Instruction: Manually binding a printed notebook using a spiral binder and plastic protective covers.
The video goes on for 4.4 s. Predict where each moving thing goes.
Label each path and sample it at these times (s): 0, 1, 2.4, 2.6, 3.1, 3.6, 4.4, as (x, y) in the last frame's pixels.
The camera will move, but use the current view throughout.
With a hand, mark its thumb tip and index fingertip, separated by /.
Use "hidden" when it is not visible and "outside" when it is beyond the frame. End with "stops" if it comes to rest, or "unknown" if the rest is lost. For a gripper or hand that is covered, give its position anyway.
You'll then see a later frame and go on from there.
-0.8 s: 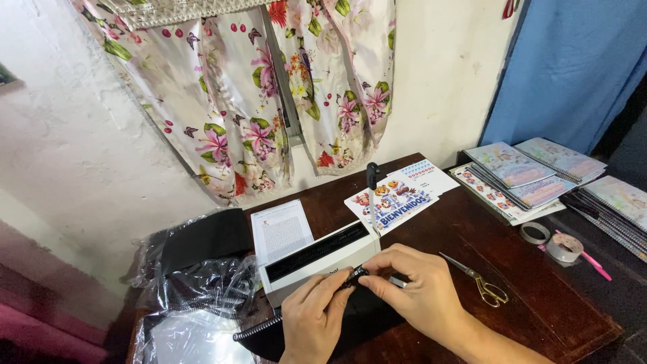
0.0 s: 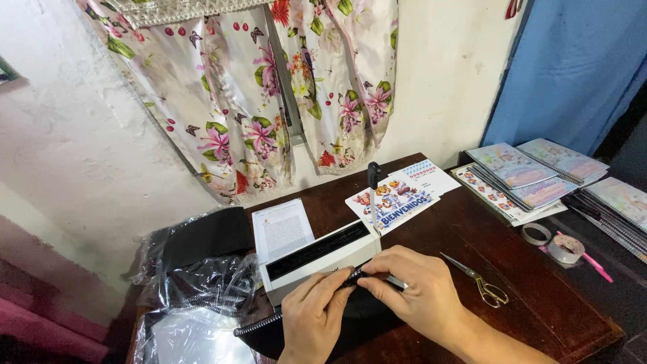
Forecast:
black-covered notebook with spiral coil: (323, 325) (324, 327) (328, 339) stops
left hand: (353, 286)/(349, 269) (356, 292)/(350, 275) (359, 308)/(354, 294) (355, 310)/(353, 293) (362, 314)/(356, 299) stops
right hand: (363, 284)/(369, 268) (371, 284)/(375, 272) (369, 304)/(375, 294) (369, 310)/(374, 292) (373, 309)/(379, 299) (376, 308)/(379, 296) (374, 309)/(383, 303)

